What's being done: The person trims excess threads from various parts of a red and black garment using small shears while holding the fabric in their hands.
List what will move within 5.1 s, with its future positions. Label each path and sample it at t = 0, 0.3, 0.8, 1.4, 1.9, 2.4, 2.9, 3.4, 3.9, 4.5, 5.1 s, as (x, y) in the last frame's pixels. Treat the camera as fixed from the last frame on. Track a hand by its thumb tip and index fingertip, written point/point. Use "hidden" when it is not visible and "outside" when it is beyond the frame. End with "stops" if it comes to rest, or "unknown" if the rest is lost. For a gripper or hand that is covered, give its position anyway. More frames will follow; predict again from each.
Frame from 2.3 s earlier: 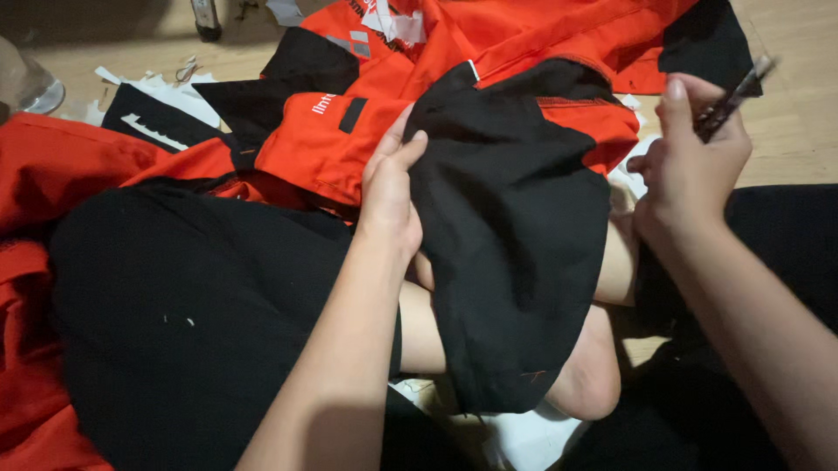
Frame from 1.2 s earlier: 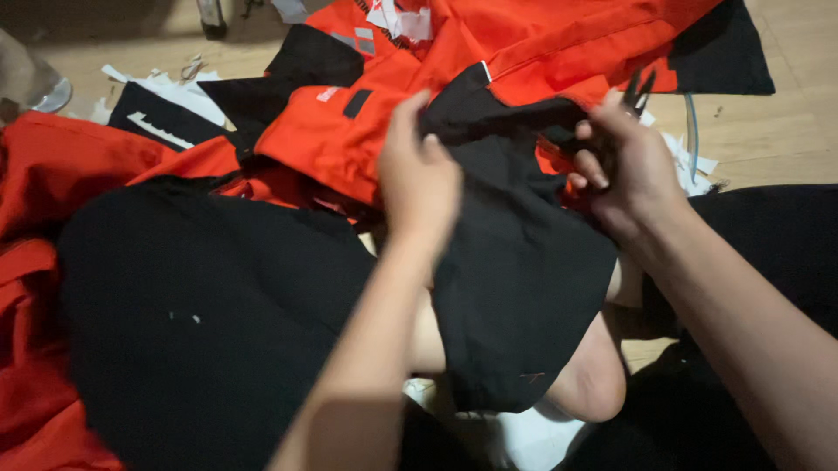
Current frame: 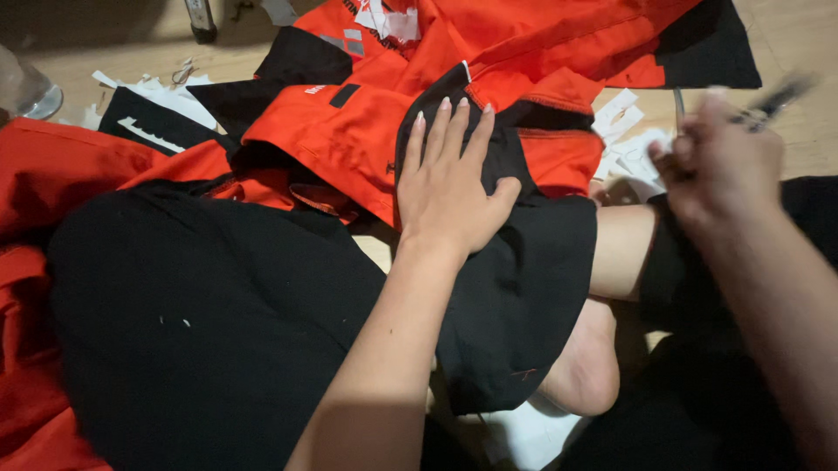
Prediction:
red and black garment: (465, 137) (466, 132) (473, 124) stops
small black thread shears: (762, 110) (740, 110) (732, 124) (585, 124) (582, 137) (582, 144) (582, 149) (582, 147) (647, 118) (635, 121) (637, 120)
left hand: (505, 182)/(487, 109) (534, 160)/(518, 82) (591, 157)/(582, 168) (529, 97)/(537, 131) (528, 96)/(541, 128) (547, 104)/(547, 138) (553, 105)/(546, 145) (542, 97)/(555, 133) (510, 95)/(513, 105) (567, 138)/(566, 120) (583, 132)/(563, 134)
right hand: (713, 89)/(699, 121) (670, 96)/(683, 74) (710, 77)/(704, 71) (581, 138)/(588, 107) (567, 143)/(569, 125) (569, 158)/(568, 141) (562, 158)/(566, 145) (575, 154)/(576, 139) (588, 128)/(594, 137) (593, 137)/(603, 144) (597, 134)/(607, 147)

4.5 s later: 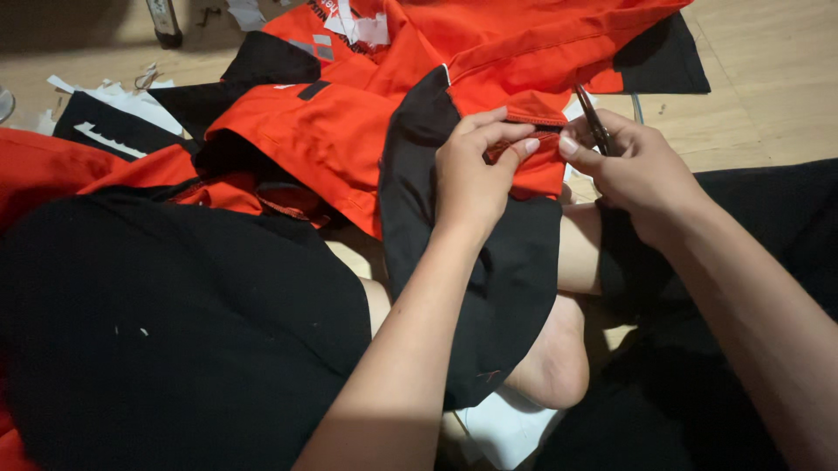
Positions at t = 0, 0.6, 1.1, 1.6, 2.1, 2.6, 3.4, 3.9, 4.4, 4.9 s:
red and black garment: (443, 128) (445, 130) (443, 129) (443, 126) (443, 129) (449, 128) (446, 133) (466, 147) (485, 160) (470, 175)
small black thread shears: (594, 124) (596, 123) (591, 124) (565, 150) (544, 145) (567, 152) hidden hidden hidden (686, 242)
left hand: (532, 141)/(531, 124) (546, 135)/(528, 137) (526, 143)/(520, 151) (515, 126)/(518, 146) (519, 131)/(517, 151) (417, 103)/(414, 130) (407, 201)/(386, 174) (593, 240)/(600, 217) (584, 215)/(581, 156) (504, 239)/(458, 198)
right hand: (557, 140)/(566, 147) (560, 137)/(569, 149) (559, 141)/(567, 151) (549, 159)/(554, 135) (541, 139)/(538, 142) (557, 164)/(546, 162) (646, 129)/(630, 111) unknown

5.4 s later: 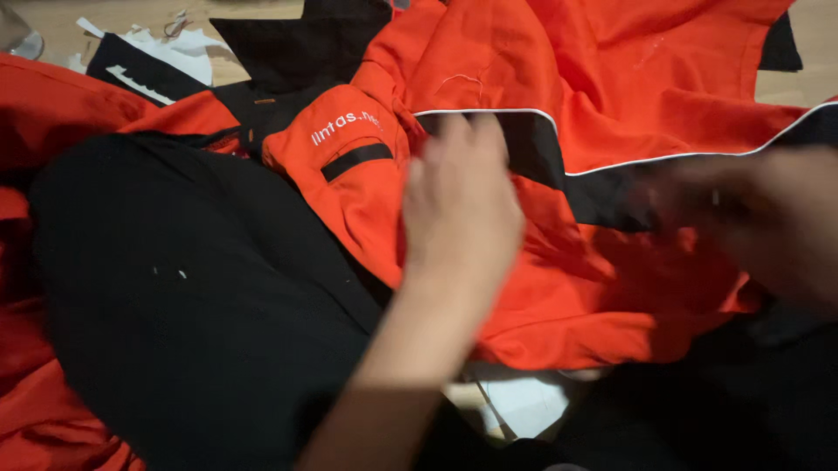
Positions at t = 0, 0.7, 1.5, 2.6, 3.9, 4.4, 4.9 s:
red and black garment: (524, 157) (515, 153) (502, 158) (496, 157) (517, 159) (505, 161) (500, 155)
small black thread shears: (714, 200) (696, 169) (550, 165) (545, 128) (693, 109) (585, 114) (620, 84)
left hand: (474, 175)/(488, 141) (534, 198)/(426, 115) (446, 175)/(420, 139) (372, 112)/(362, 116) (545, 168)/(533, 33) (484, 238)/(409, 102) (471, 234)/(392, 105)
right hand: (687, 209)/(642, 205) (694, 209)/(668, 164) (499, 166)/(520, 181) (517, 156)/(525, 144) (658, 66)/(671, 39) (534, 133)/(502, 130) (601, 106)/(586, 114)

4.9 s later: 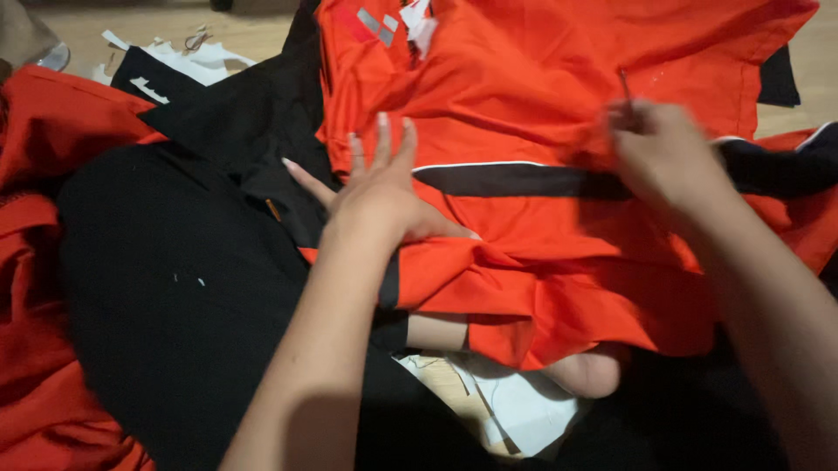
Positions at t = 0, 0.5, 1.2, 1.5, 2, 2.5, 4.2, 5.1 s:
red and black garment: (511, 170) (513, 173) (516, 166) (512, 169) (503, 174) (498, 176) stops
small black thread shears: (628, 105) (637, 166) (649, 257) (643, 234) (632, 196) outside hidden (708, 202)
left hand: (481, 245)/(407, 119) (494, 171)/(545, 73) (464, 222)/(392, 107) (442, 215)/(382, 105) (564, 233)/(518, 140) (529, 246)/(488, 131) (727, 214)/(722, 198) (675, 155)/(667, 165)
right hand: (610, 125)/(595, 132) (703, 224)/(642, 177) (644, 272)/(598, 226) (652, 298)/(587, 254) (586, 197)/(588, 194) (801, 123)/(786, 160) outside (701, 213)/(693, 186)

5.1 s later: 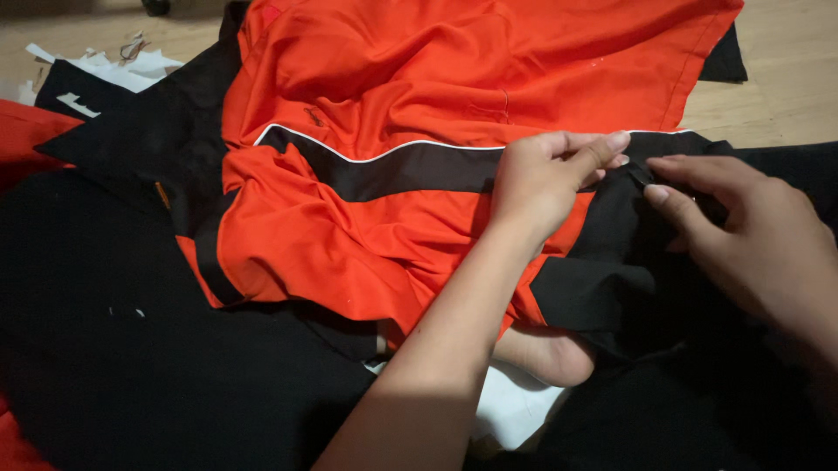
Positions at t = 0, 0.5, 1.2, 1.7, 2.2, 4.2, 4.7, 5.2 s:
red and black garment: (452, 170) (450, 169) (449, 168) (458, 171) (454, 174) (441, 149) (459, 103) (464, 119)
small black thread shears: (661, 181) (649, 179) (711, 213) hidden hidden hidden hidden hidden
left hand: (625, 136)/(621, 145) (622, 135)/(621, 143) (594, 290)/(576, 153) (586, 299)/(563, 165) (588, 298)/(560, 169) (480, 230)/(446, 210) (301, 121)/(309, 70) (327, 129)/(280, 102)
right hand: (655, 192)/(647, 166) (652, 191)/(645, 163) (678, 219)/(698, 190) unknown

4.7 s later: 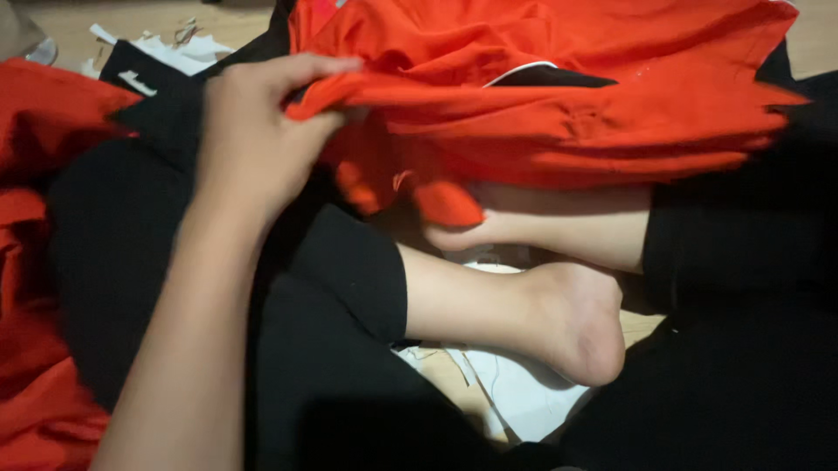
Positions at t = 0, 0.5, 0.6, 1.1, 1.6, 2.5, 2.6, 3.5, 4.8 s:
red and black garment: (504, 105) (506, 121) (505, 122) (495, 123) (507, 121) (500, 122) (496, 123) (492, 129) (492, 130)
small black thread shears: hidden hidden hidden hidden (612, 140) (631, 165) (628, 164) (561, 181) (536, 189)
left hand: (349, 115)/(361, 66) (374, 123)/(328, 96) (382, 110)/(328, 61) (515, 160)/(499, 136) (498, 141)/(512, 143) (519, 128)/(499, 146) (496, 110)/(485, 139) (464, 113)/(476, 137) (489, 127)/(486, 149)

